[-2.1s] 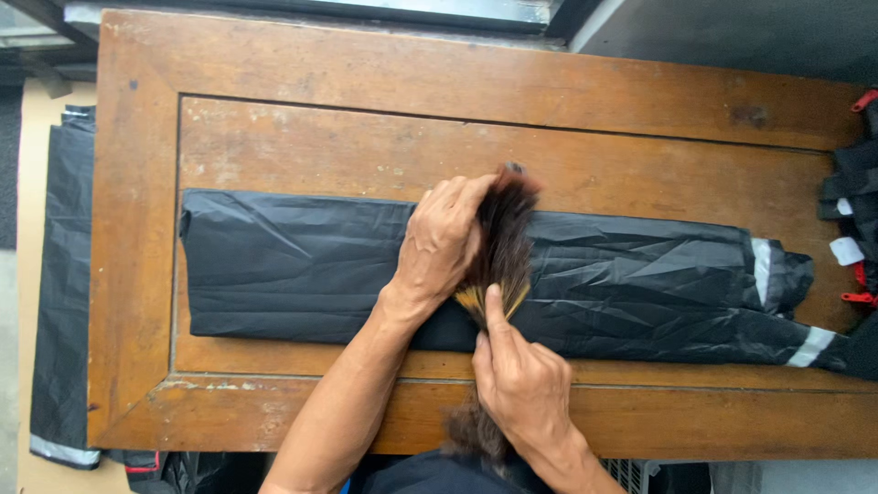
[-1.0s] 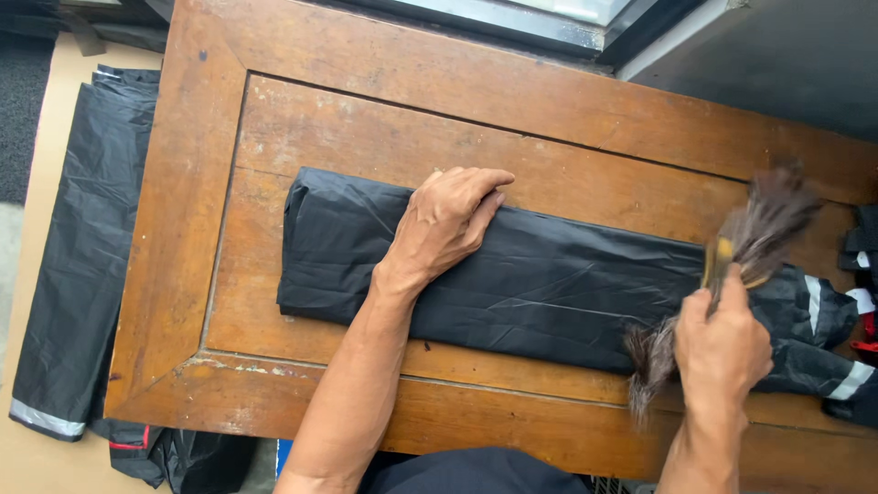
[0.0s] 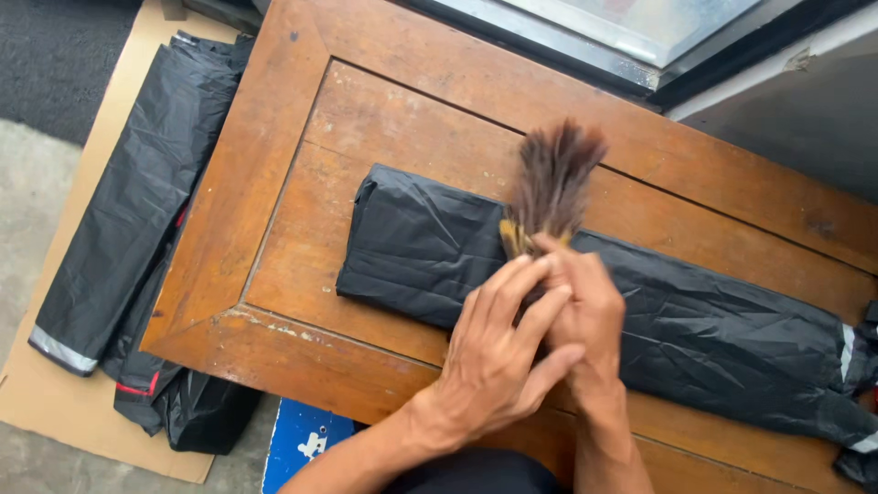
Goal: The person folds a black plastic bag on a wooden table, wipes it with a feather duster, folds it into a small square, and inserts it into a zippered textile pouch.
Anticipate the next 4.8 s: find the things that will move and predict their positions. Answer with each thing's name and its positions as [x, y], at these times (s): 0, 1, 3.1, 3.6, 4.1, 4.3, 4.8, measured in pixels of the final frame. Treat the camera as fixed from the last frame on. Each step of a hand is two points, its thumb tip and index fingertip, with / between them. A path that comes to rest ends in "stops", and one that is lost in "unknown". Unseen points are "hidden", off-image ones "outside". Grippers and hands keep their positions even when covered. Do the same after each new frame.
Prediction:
black plastic bag with reflective stripe: [590, 305] [587, 306] [615, 261] [617, 257] [617, 260] [600, 252] [569, 259]
brown and yellow feather duster: [535, 254] [458, 248] [517, 188] [547, 196] [556, 212] [650, 274] [768, 372]
left hand: [581, 348]/[565, 288] [437, 337]/[454, 313] unknown
right hand: [551, 265]/[541, 243] [594, 229]/[580, 208] [534, 194]/[569, 171] [562, 203]/[587, 160] [573, 219]/[593, 175] [653, 285]/[670, 247] [756, 384]/[781, 348]

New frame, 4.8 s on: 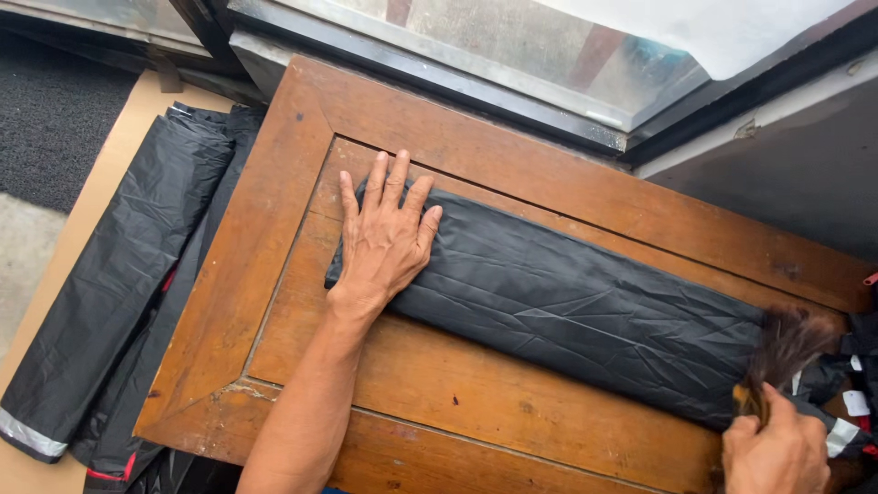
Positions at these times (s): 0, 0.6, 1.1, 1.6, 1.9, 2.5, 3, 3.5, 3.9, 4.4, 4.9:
black plastic bag with reflective stripe: [576, 305] [576, 305] [576, 305] [576, 305] [576, 305] [559, 329] [579, 339] [553, 335] [539, 367] [649, 361] [548, 345]
brown and yellow feather duster: [759, 409] [686, 268] [568, 217] stops
left hand: [437, 210]/[430, 177] [434, 220]/[417, 197] [438, 219]/[426, 187] [431, 211]/[432, 176] [447, 230]/[444, 191] [520, 280]/[513, 235] [556, 319]/[582, 277] [541, 313]/[548, 265] [487, 375]/[515, 286] [569, 354]/[562, 387] [585, 418]/[579, 374]
right hand: [750, 423]/[767, 386] [686, 274]/[666, 237] [471, 213]/[490, 174] [471, 280]/[511, 224] [508, 288]/[548, 238] [576, 312]/[606, 266] [554, 346]/[568, 303] [701, 366]/[737, 331] [663, 397]/[686, 324] [836, 454]/[819, 426] [672, 457]/[664, 431]

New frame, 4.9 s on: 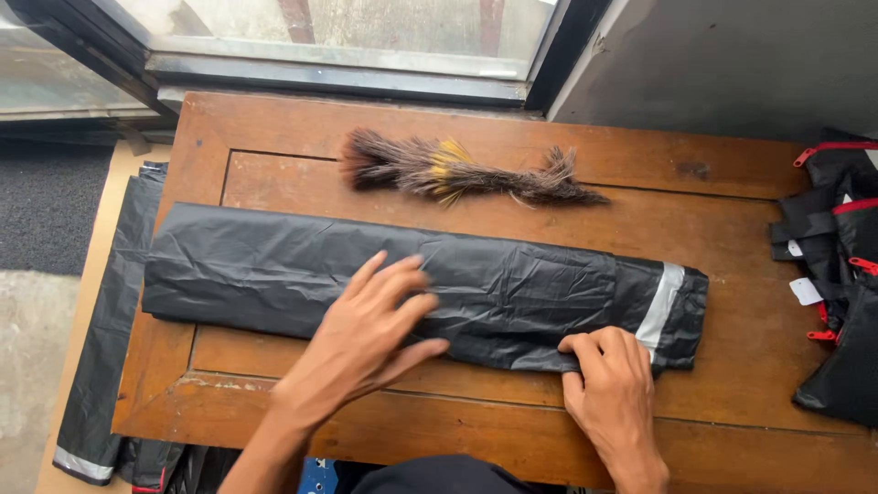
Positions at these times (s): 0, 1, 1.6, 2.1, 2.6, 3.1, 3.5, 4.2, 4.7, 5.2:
black plastic bag with reflective stripe: [425, 288] [425, 289] [454, 295] [475, 297] [485, 297] [507, 295] [483, 282] stops
left hand: [444, 342]/[430, 304] [533, 361]/[517, 253] [516, 353]/[499, 249] [482, 329]/[471, 247] [504, 352]/[473, 246] [462, 336]/[427, 235] [440, 311]/[423, 237] [447, 323]/[409, 235] [353, 306]/[288, 228] [319, 285]/[266, 231]
right hand: [579, 372]/[565, 348] [557, 285]/[606, 244] [530, 287]/[573, 242] [394, 296]/[445, 234] [558, 274]/[613, 240] [513, 279]/[555, 235] [360, 286]/[406, 223] [437, 278]/[486, 227] [384, 279]/[421, 225] [248, 298]/[281, 231]

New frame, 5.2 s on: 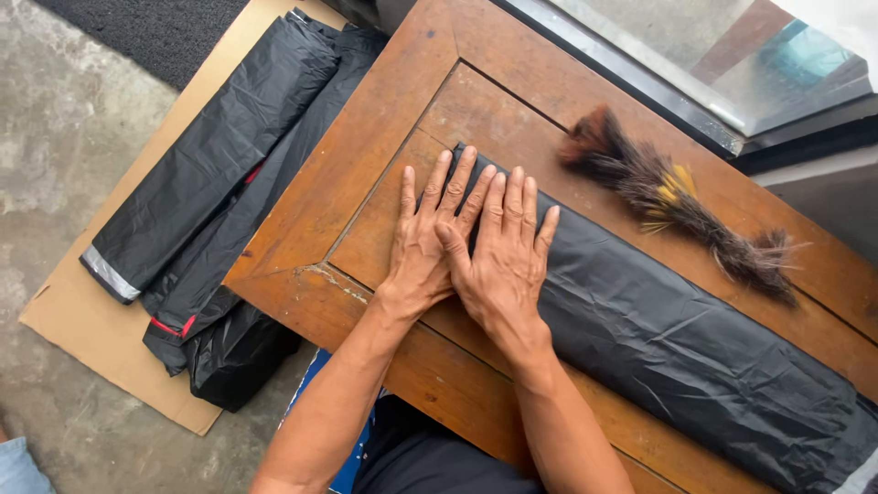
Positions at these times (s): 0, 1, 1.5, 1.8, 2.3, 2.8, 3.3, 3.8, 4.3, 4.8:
black plastic bag with reflective stripe: [631, 316] [631, 316] [631, 316] [631, 316] [629, 306] [641, 303] [661, 329] [606, 308] [557, 288] [557, 288]
left hand: [499, 246]/[491, 169] [710, 393]/[733, 402] [641, 221]/[640, 216] [653, 204]/[644, 202] [635, 207]/[616, 212] [641, 212]/[616, 214] [644, 327]/[671, 273] [624, 321]/[642, 261] [677, 357]/[691, 295] [641, 358]/[686, 297]
right hand: [443, 228]/[503, 176] [562, 236]/[633, 208] [568, 233]/[636, 206] [578, 242]/[640, 208] [578, 236]/[637, 199] [614, 286]/[684, 249] [631, 302]/[698, 268] [729, 345]/[796, 331] [721, 329]/[780, 319] [646, 308]/[718, 275]

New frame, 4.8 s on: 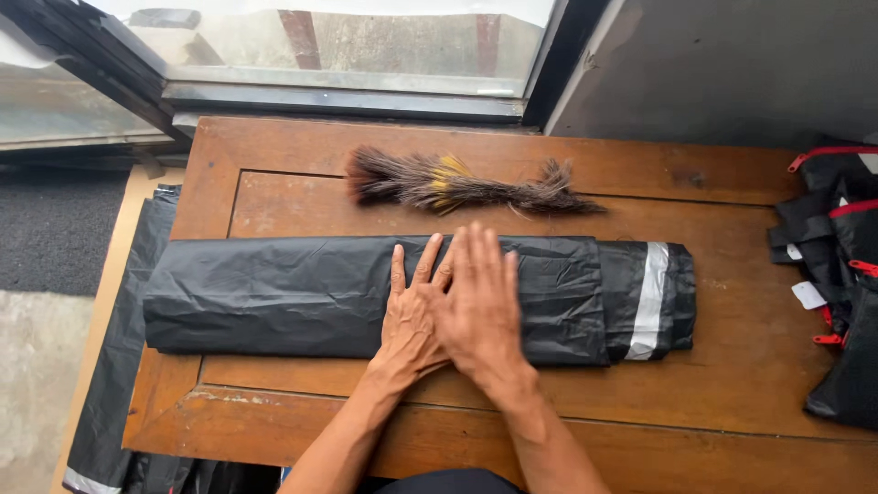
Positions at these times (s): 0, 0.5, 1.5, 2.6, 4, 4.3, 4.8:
brown and yellow feather duster: [461, 187] [461, 187] [461, 187] [563, 311] [605, 305] [514, 320] [511, 309]
left hand: [482, 322]/[478, 255] [504, 346]/[479, 251] [459, 321]/[436, 251] [550, 370]/[538, 293] [498, 291]/[486, 240] [491, 295]/[493, 238] [494, 294]/[494, 237]
right hand: [428, 284]/[468, 230] [566, 269]/[615, 233] [546, 273]/[586, 234] [564, 379]/[586, 339] [600, 367]/[605, 327] [529, 371]/[535, 331] [528, 363]/[531, 321]

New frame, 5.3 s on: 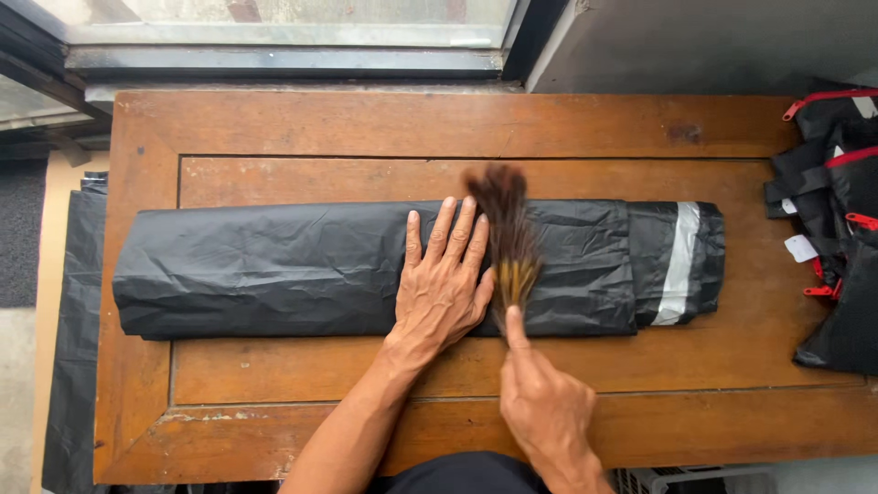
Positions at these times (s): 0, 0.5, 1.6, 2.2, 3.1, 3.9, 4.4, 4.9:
brown and yellow feather duster: [513, 291] [530, 270] [607, 262] [445, 282] [451, 277] [222, 302] [228, 314] [337, 298]
left hand: [494, 270]/[484, 219] [493, 269]/[483, 215] [460, 256]/[454, 214] [390, 252]/[376, 191] [444, 273]/[430, 242] [239, 289]/[235, 275] [253, 305]/[249, 286] [365, 289]/[362, 274]
right hand: [523, 352]/[522, 306] [549, 328]/[545, 286] [604, 315]/[611, 274] [480, 343]/[466, 291] [474, 327]/[481, 292] [430, 221]/[435, 198] [394, 239]/[407, 201] [409, 228]/[421, 196]

